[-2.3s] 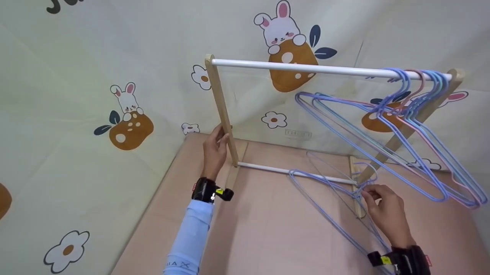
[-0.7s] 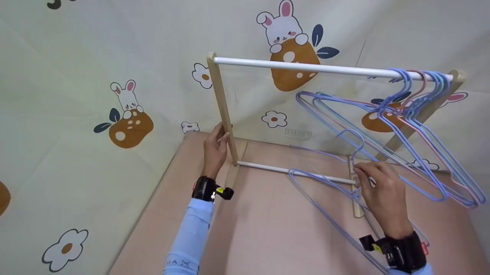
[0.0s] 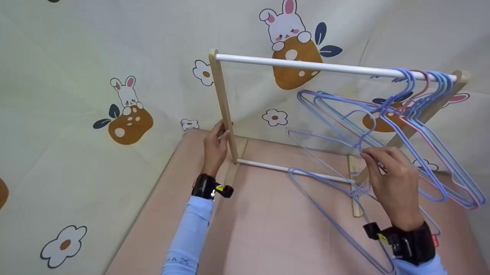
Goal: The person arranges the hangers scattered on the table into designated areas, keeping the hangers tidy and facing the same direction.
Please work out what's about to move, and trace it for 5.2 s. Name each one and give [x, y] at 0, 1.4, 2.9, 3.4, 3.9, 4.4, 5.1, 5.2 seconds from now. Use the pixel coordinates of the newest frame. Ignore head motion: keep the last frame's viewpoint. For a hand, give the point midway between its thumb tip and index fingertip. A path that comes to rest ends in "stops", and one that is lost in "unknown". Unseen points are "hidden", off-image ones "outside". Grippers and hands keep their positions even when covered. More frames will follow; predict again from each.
blue wire hanger: [358, 164] [378, 134] [374, 135] stops
right hand: [361, 156] [393, 127] [377, 120] [377, 137] [334, 174] [341, 190] [362, 205] [362, 206]

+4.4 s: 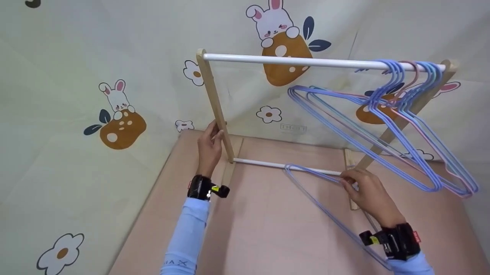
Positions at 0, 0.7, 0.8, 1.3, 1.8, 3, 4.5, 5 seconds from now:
blue wire hanger: [341, 202] [341, 202] [341, 202] [342, 201] [342, 201] [347, 201] [371, 198] [361, 197]
right hand: [338, 184] [359, 198] [359, 198] [356, 201] [357, 203] [365, 200] [380, 201] [368, 196]

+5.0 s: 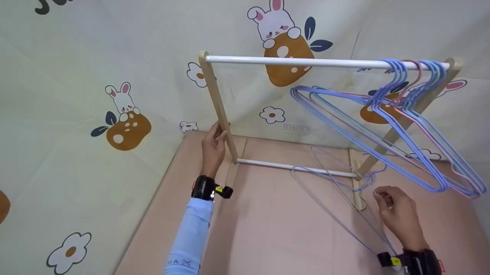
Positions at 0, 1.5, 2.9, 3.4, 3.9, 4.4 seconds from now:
blue wire hanger: [364, 197] [337, 166] [357, 121] [359, 128] [367, 129] [367, 129]
right hand: [373, 197] [343, 161] [369, 120] [372, 128] [370, 138] [329, 171]

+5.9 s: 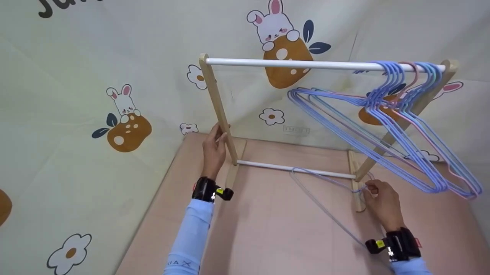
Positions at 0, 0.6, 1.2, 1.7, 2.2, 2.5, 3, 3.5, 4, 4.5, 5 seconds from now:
blue wire hanger: [348, 205] [347, 205] [348, 205] [349, 204] [350, 204] [351, 204] [358, 204] [367, 202] [374, 200] [369, 197] [354, 193]
right hand: [362, 190] [357, 194] [357, 197] [359, 197] [361, 197] [362, 197] [369, 194] [377, 190] [384, 190] [376, 189] [358, 185]

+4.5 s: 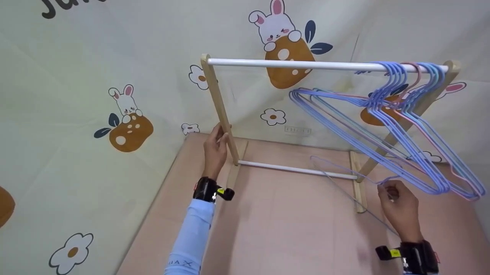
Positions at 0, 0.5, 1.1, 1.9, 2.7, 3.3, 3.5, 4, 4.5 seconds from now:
blue wire hanger: [371, 198] [356, 194] [345, 185] [339, 177] [341, 172] [340, 162] [343, 157] [351, 143] [361, 128]
right hand: [378, 190] [360, 186] [344, 179] [336, 172] [336, 164] [340, 153] [343, 148] [352, 133] [369, 116]

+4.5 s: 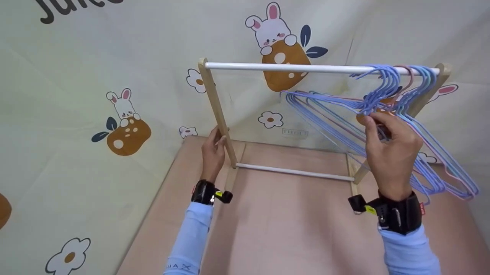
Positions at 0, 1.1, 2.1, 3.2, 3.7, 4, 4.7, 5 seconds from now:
blue wire hanger: [357, 130] [357, 129] [354, 130] [361, 132] [359, 138] [358, 142] stops
bunch of blue, teal and pink hangers: [390, 132] [390, 132] [390, 132] [386, 133] [380, 141] [377, 145] stops
right hand: [364, 118] [356, 113] [362, 123] [430, 137] [420, 155] [410, 161] [405, 161] [412, 166]

